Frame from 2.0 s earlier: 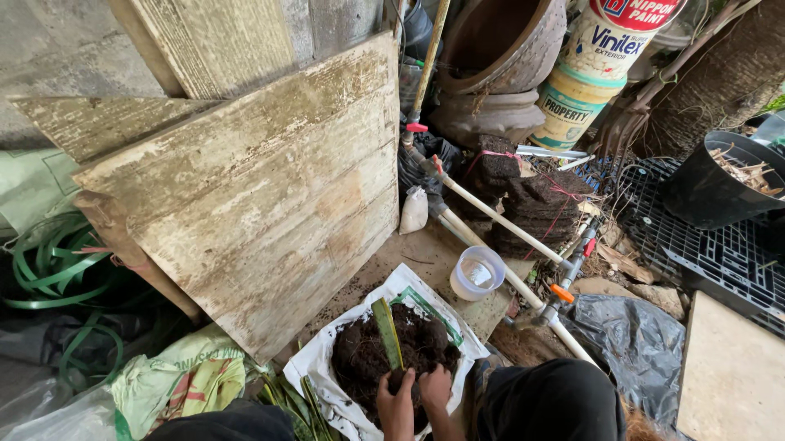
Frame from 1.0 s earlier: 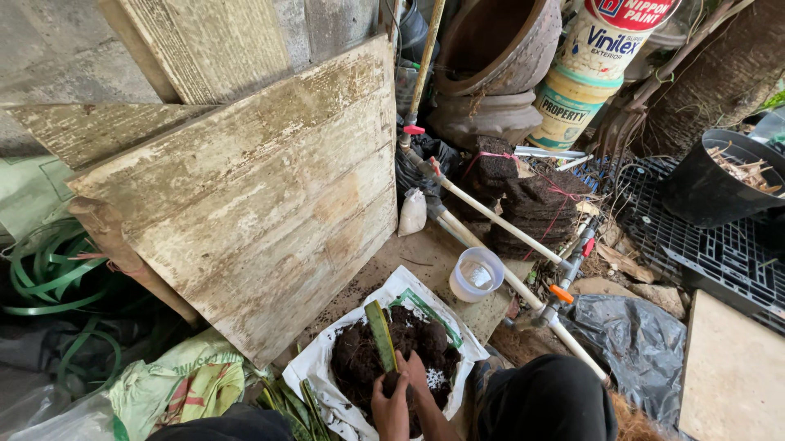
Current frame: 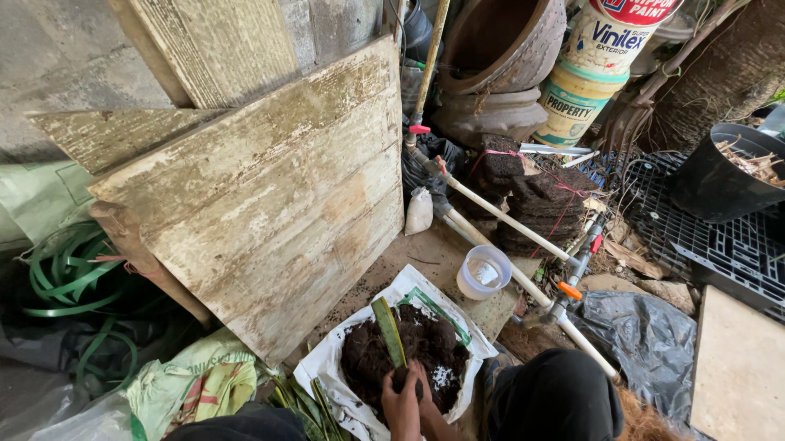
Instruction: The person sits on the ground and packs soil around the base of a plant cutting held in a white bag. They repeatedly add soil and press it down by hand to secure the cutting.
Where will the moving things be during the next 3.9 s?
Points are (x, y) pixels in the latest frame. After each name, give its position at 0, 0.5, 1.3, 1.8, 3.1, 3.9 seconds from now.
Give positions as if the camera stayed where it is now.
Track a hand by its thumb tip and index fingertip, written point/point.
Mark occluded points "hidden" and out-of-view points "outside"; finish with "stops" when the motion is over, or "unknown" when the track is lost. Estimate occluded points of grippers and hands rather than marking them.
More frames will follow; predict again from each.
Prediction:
green leaf cutting with soil ball: (397, 354) (396, 354) (391, 354) (371, 351) (390, 337) (426, 341)
left hand: (411, 365)/(398, 374) (412, 366)/(404, 370) (408, 363)/(398, 367) (388, 360)/(382, 355) (409, 361)/(393, 343) (409, 363)/(402, 339)
right hand: (386, 381)/(394, 374) (380, 382)/(388, 380) (393, 344)/(386, 354) (416, 338)/(402, 343) (436, 340)/(413, 336) (417, 353)/(409, 345)

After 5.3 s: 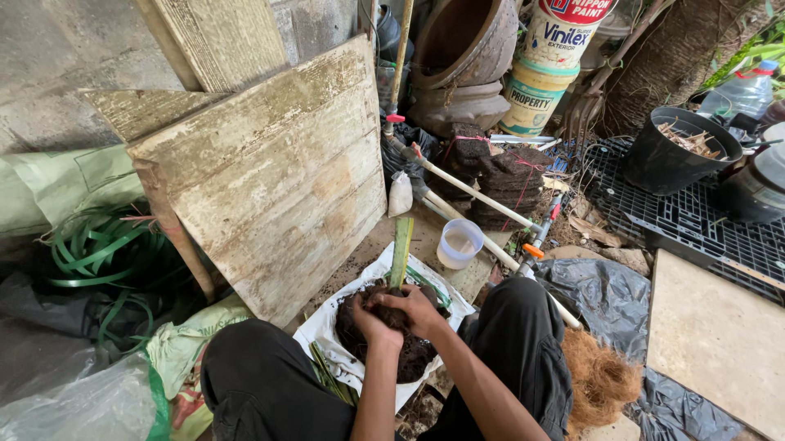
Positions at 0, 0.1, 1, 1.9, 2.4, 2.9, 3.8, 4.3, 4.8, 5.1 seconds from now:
right hand: (382, 299)/(377, 296) (380, 296)/(376, 296) (384, 294)/(375, 297) (403, 289)/(388, 286) (384, 293)/(384, 292) (387, 300)/(382, 291) (390, 297)/(382, 283) (377, 304)/(381, 301) (376, 313)/(379, 298) (377, 306)/(380, 298)

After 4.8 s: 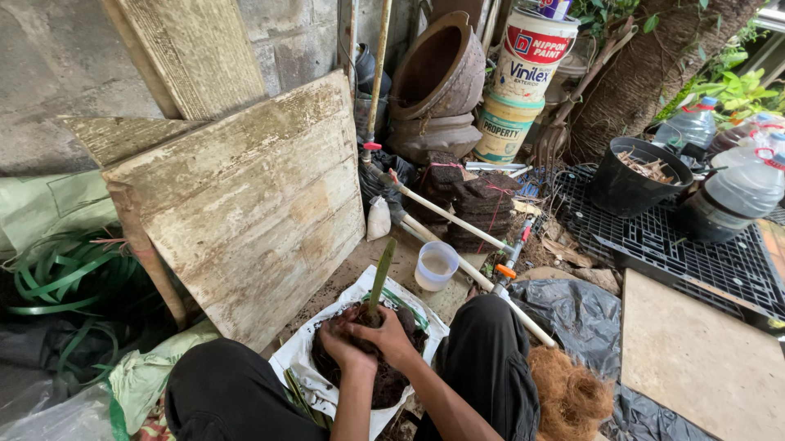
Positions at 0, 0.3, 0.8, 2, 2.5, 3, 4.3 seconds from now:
left hand: (322, 326)/(347, 314) (329, 324)/(352, 314) (325, 320)/(347, 310) (332, 324)/(354, 314) (333, 324)/(353, 315) (333, 322)/(350, 316) (331, 312)/(350, 311)
right hand: (349, 331)/(353, 316) (351, 325)/(353, 317) (352, 321)/(351, 310) (363, 316)/(362, 318) (364, 319)/(361, 321) (364, 316)/(363, 316) (390, 293)/(366, 302)

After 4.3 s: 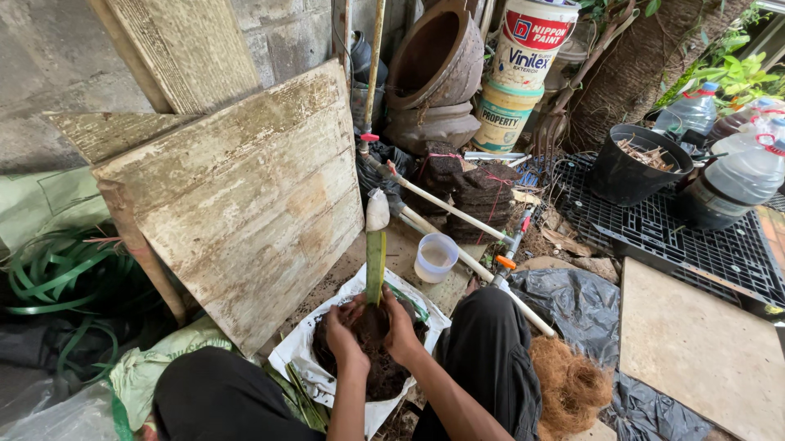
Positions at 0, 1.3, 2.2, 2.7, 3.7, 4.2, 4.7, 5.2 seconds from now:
green leaf cutting with soil ball: (373, 295) (346, 296) (350, 299) (352, 302) (356, 306) stops
left hand: (330, 306)/(349, 305) (358, 309)/(349, 312) (362, 310)/(351, 317) (365, 316)/(355, 321) stops
right hand: (390, 286)/(365, 295) (365, 342)/(383, 339) (373, 347)/(378, 333) (373, 340)/(384, 341) (371, 330)/(396, 313) (353, 353)/(371, 336) (353, 352)/(370, 336) (354, 347)/(370, 333)

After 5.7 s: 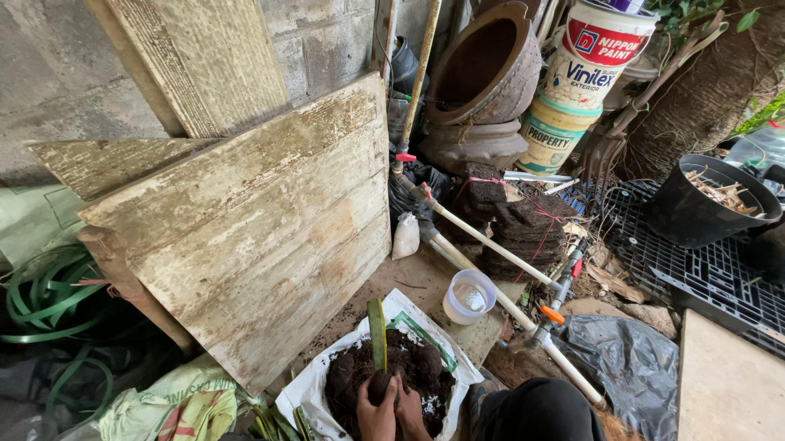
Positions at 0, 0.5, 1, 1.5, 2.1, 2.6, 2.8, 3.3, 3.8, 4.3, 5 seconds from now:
green leaf cutting with soil ball: (380, 360) (385, 363) (383, 356) (384, 361) (387, 363) (372, 356) (367, 357) (365, 350) (374, 349) (390, 351) (421, 372)
left hand: (391, 377)/(377, 378) (398, 380)/(383, 383) (395, 377)/(380, 380) (395, 379)/(381, 382) (396, 383)/(385, 387) (385, 375)/(373, 372) (382, 376)/(371, 372) (377, 372)/(371, 366) (377, 372)/(382, 369) (395, 379)/(387, 364) (386, 368)/(378, 357)
right hand: (381, 393)/(398, 379) (379, 400)/(394, 387) (371, 407)/(377, 400) (377, 405)/(373, 399) (377, 392)/(375, 374) (383, 385)/(385, 392) (385, 389)/(387, 395) (399, 383)/(389, 365) (428, 353)/(413, 346) (432, 355)/(405, 351) (411, 372)/(404, 368)

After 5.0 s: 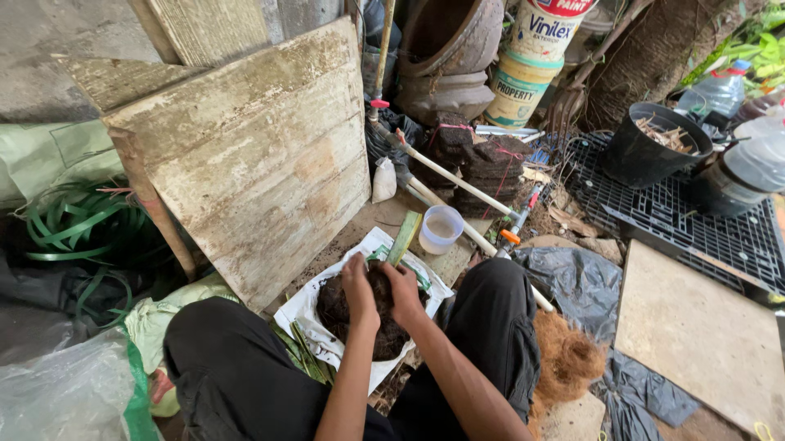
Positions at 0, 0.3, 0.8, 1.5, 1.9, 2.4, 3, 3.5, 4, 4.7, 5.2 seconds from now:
left hand: (361, 255)/(356, 253) (355, 255)/(374, 262) (341, 261)/(360, 263) (335, 279)/(357, 269) (340, 270)/(361, 265) (345, 275)/(361, 266) (347, 274)/(364, 271) (343, 267)/(366, 270) (340, 272)/(367, 264) (340, 277)/(361, 274) (339, 273)/(359, 273)
right hand: (384, 264)/(379, 263) (369, 271)/(366, 269) (370, 277)/(362, 273) (362, 273)/(360, 273) (366, 273)/(362, 266) (367, 266)/(362, 268) (373, 266)/(370, 271) (367, 272)/(368, 269) (384, 260)/(373, 260) (364, 275)/(364, 273) (367, 271)/(363, 271)

